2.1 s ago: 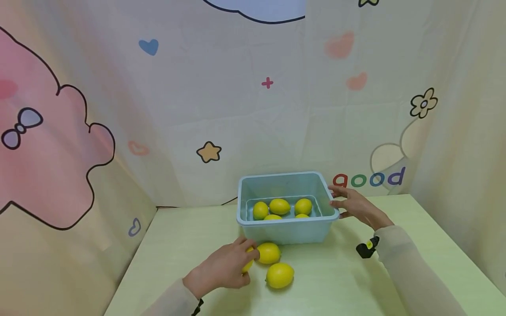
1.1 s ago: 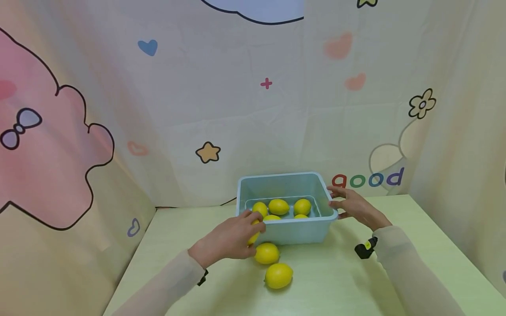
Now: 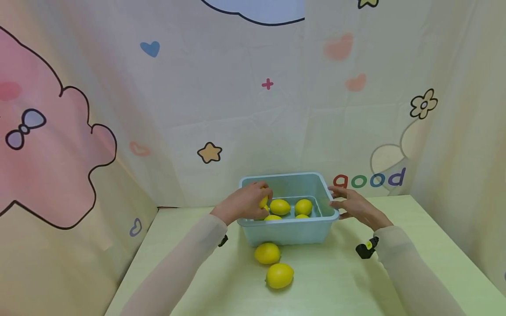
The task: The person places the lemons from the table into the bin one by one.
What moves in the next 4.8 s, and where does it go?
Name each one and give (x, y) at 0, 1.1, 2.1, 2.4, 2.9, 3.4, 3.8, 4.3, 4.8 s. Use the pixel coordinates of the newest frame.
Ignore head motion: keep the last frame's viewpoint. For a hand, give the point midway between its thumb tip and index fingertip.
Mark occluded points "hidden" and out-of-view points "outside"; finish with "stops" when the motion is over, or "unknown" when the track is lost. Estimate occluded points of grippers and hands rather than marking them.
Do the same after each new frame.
yellow lemon: (260, 200) (263, 187) hidden hidden hidden hidden hidden hidden (262, 221)
left hand: (270, 203) (274, 191) (270, 192) (270, 190) (270, 190) (269, 194) (271, 203) (279, 223) (283, 246)

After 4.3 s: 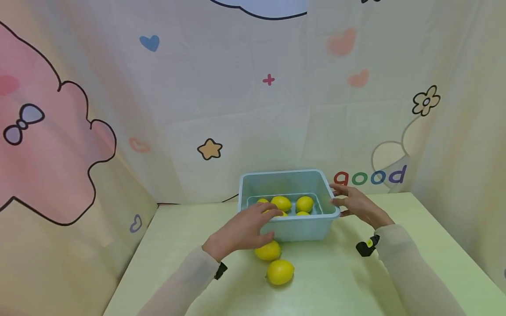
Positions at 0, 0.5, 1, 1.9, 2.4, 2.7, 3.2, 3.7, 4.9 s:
yellow lemon: (280, 272) (280, 272) (280, 272) (284, 278) (285, 282) (285, 282) (285, 271) (279, 246) (272, 208)
left hand: (279, 220) (283, 242) (286, 259) (291, 274) (291, 277) (291, 277) (291, 268) (286, 244) (278, 206)

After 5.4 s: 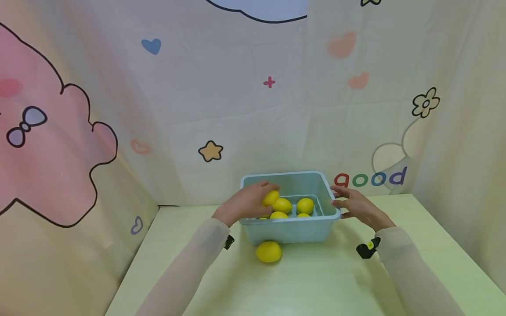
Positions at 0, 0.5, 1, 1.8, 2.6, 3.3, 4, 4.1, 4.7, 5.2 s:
yellow lemon: (270, 197) (272, 188) (277, 186) (286, 188) (295, 213) stops
left hand: (277, 196) (278, 188) (283, 187) (292, 188) (292, 187) (289, 187) (288, 198) (288, 200) (286, 209) (283, 223)

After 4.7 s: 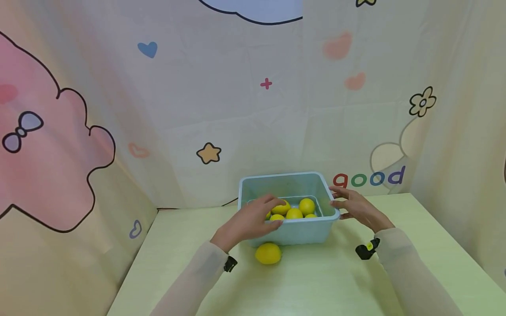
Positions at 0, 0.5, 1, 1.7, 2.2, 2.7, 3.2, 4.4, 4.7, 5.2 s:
yellow lemon: (268, 254) (268, 254) (268, 254) (269, 255) (271, 257) (274, 265) (274, 266) (274, 253) (274, 246) (269, 229)
left hand: (285, 211) (282, 225) (278, 237) (276, 251) (277, 253) (279, 260) (281, 264) (280, 251) (279, 245) (275, 228)

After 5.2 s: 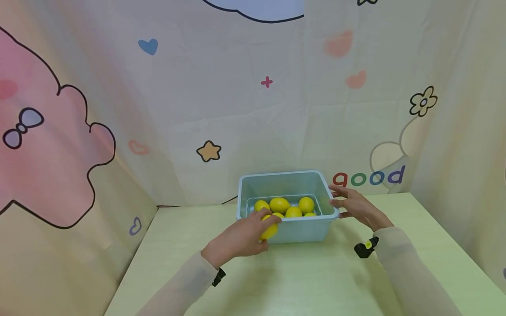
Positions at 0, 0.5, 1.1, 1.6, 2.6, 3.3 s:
yellow lemon: (268, 227) (266, 209) (260, 195) (259, 187) (261, 187) (255, 204)
left hand: (275, 226) (272, 210) (268, 194) (267, 187) (269, 187) (267, 192)

